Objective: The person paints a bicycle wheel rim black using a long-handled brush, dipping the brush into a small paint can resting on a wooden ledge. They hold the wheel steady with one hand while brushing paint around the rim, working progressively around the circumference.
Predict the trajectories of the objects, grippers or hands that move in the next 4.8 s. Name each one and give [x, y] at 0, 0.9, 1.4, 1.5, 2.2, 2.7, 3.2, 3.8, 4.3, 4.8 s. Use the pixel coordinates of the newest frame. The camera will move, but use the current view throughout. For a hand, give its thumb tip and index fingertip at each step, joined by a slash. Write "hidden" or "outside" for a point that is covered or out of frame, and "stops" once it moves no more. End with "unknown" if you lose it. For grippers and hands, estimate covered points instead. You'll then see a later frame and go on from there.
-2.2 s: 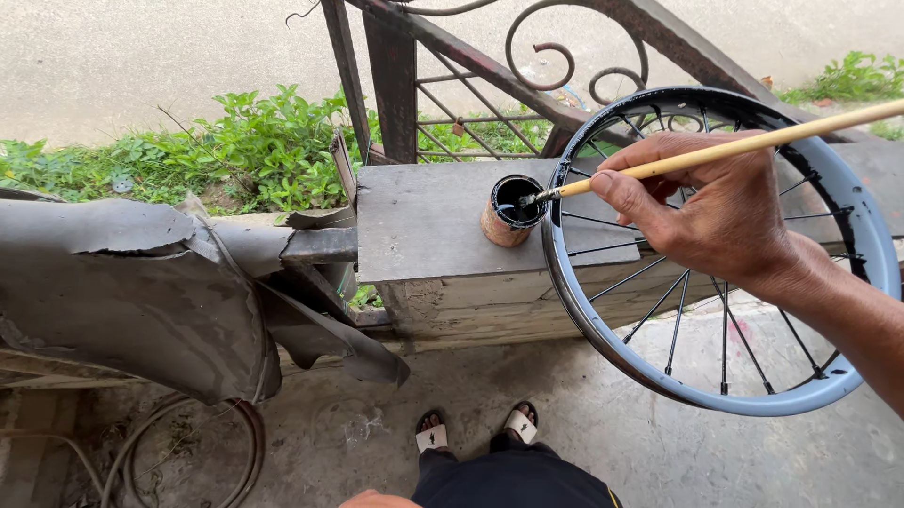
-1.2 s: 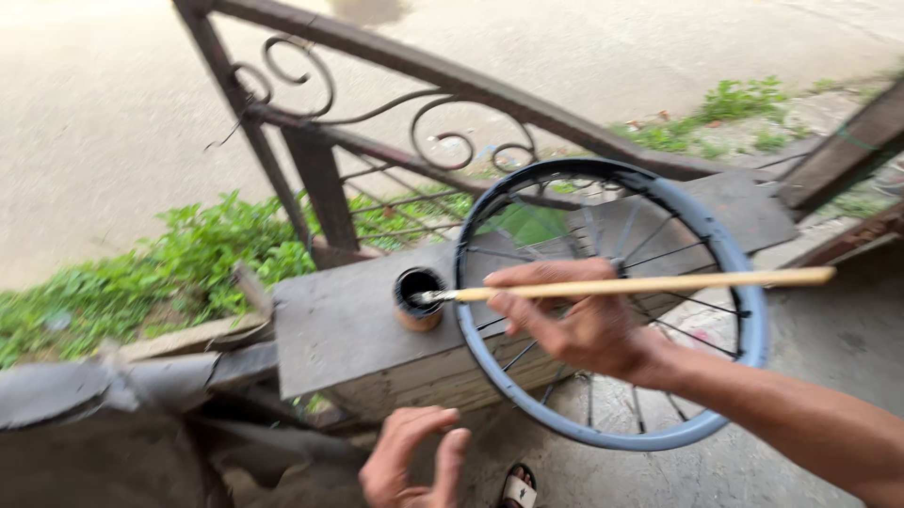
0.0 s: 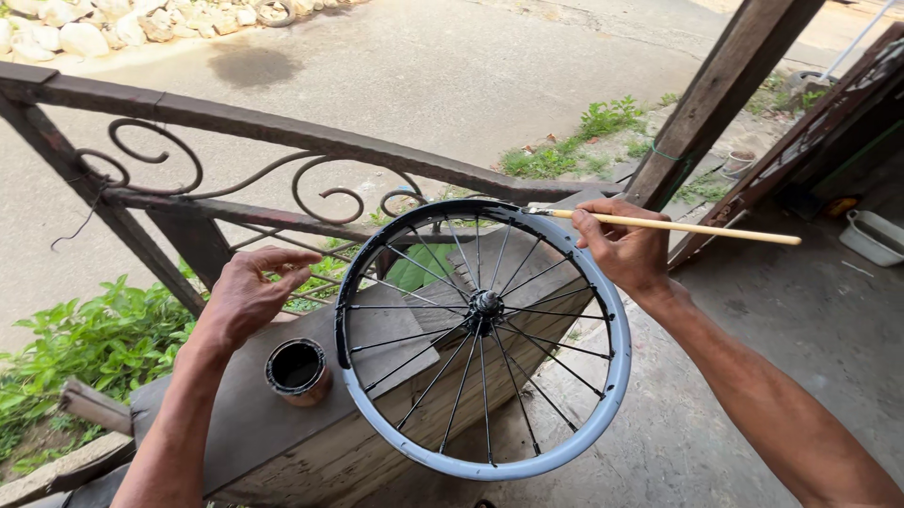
long wooden-handled paintbrush: [664, 226] [663, 226] [677, 245] [682, 249] [721, 294] [748, 315] [712, 290] [746, 338] [693, 261] [620, 233]
left hand: [314, 270]/[322, 255] [340, 301]/[346, 281] [336, 302]/[342, 280] [335, 301]/[341, 281] [335, 302]/[342, 281] [336, 303]/[344, 284] [337, 312]/[344, 288] stops
right hand: [577, 211]/[576, 207] [575, 212]/[573, 208] [593, 226]/[591, 222] [597, 229]/[596, 225] [629, 260]/[629, 252] [646, 273]/[648, 263] [619, 259]/[618, 245] [648, 294]/[647, 281] [606, 242]/[603, 228] [546, 224]/[538, 209]

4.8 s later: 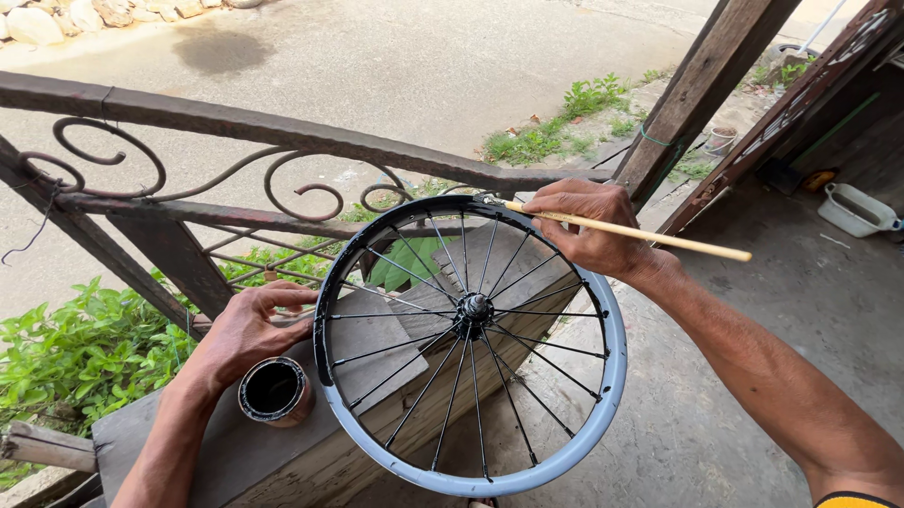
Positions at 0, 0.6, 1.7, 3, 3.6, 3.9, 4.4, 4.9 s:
long wooden-handled paintbrush: [616, 229] [582, 256] [600, 267] [594, 243] [632, 256] [599, 254] [633, 270] [576, 255]
right hand: [537, 220]/[528, 205] [522, 234]/[504, 229] [535, 241]/[526, 228] [518, 224]/[519, 212] [545, 228]/[547, 213] [527, 230]/[527, 219] [549, 241]/[551, 228] [505, 237]/[505, 224]

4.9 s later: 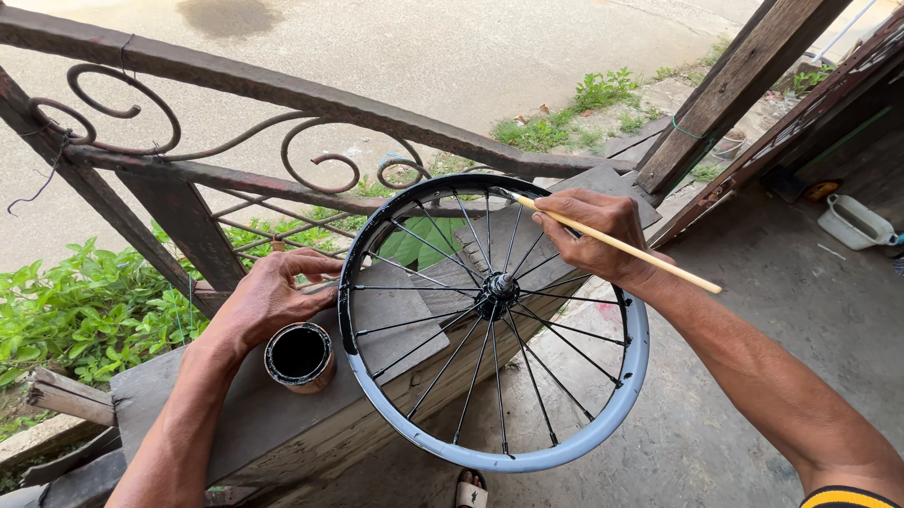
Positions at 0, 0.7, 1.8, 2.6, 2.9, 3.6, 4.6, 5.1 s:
long wooden-handled paintbrush: [610, 240] [642, 195] [565, 177] [452, 237] [437, 243] [478, 242] [638, 277] [627, 275]
right hand: [538, 218]/[540, 205] [554, 202]/[550, 192] [519, 188]/[513, 186] [357, 313]/[344, 301] [325, 326]/[314, 314] [390, 299]/[385, 291] [569, 234]/[557, 223] [565, 233]/[553, 225]

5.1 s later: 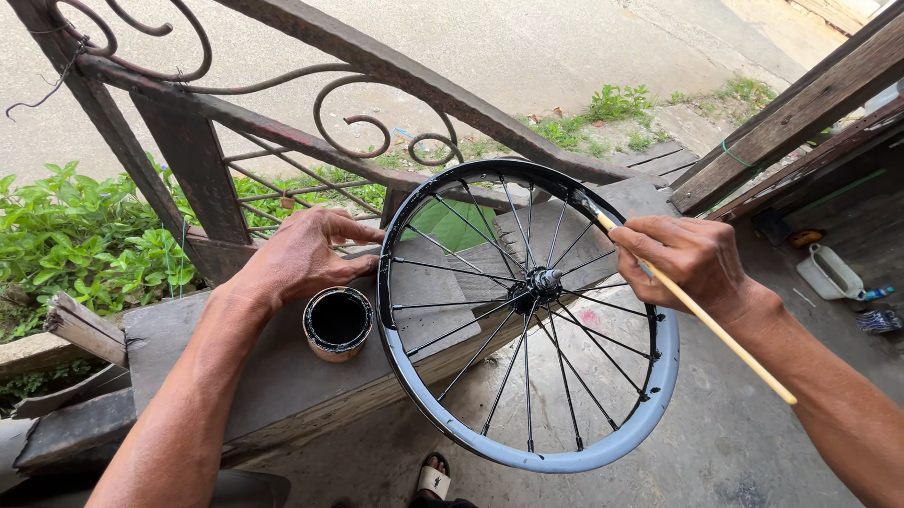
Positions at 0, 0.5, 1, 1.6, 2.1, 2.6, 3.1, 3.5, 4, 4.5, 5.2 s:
long wooden-handled paintbrush: [682, 296] [681, 302] [669, 306] [679, 272] [600, 136] [538, 150] [643, 133] [671, 238] [734, 253] [718, 266] [618, 257]
right hand: [622, 244]/[613, 233] [625, 247]/[616, 237] [620, 255]/[612, 243] [612, 232]/[607, 224] [566, 187]/[571, 182] [550, 187]/[564, 189] [575, 170]/[578, 165] [608, 215]/[591, 205] [643, 220]/[635, 202] [633, 229]/[626, 212] [563, 227]/[540, 222]

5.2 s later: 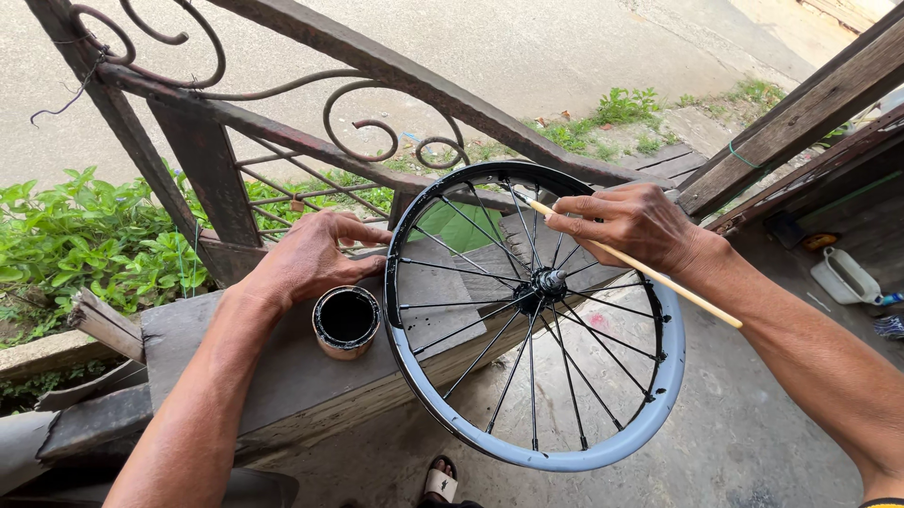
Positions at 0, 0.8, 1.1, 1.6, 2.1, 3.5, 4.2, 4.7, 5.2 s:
long wooden-handled paintbrush: [621, 257] [655, 263] [653, 262] [719, 282] [650, 267] [720, 296] [741, 334] [721, 303] [700, 301]
right hand: [567, 228]/[544, 222] [590, 222]/[579, 215] [593, 223]/[584, 218] [644, 241]/[632, 229] [595, 230]/[581, 225] [650, 247]/[640, 232] [677, 279]/[672, 263] [654, 258]/[652, 243] [639, 256]/[633, 240]

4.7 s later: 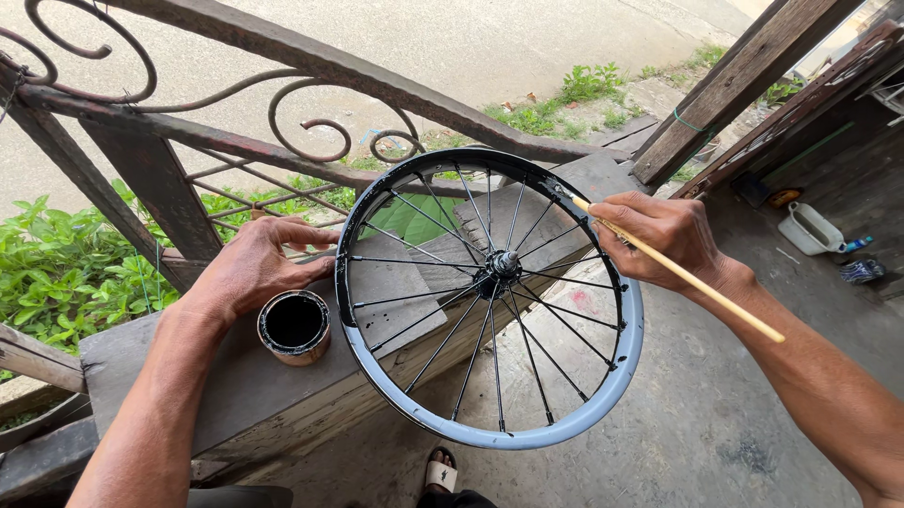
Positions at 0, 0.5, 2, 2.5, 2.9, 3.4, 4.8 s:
long wooden-handled paintbrush: [667, 262] [647, 262] [627, 250] [648, 259] [674, 276] [597, 287] [521, 254]
left hand: [338, 265]/[335, 238] [339, 265]/[337, 237] [340, 262]/[343, 235] [341, 263]/[340, 236] [339, 264]/[338, 235] [346, 260]/[352, 230] [341, 266]/[347, 230]
right hand: [602, 226]/[597, 211] [588, 226]/[579, 210] [577, 218]/[563, 205] [589, 222]/[576, 210] [608, 236]/[598, 223] [520, 293]/[508, 272] [376, 305]/[374, 299]

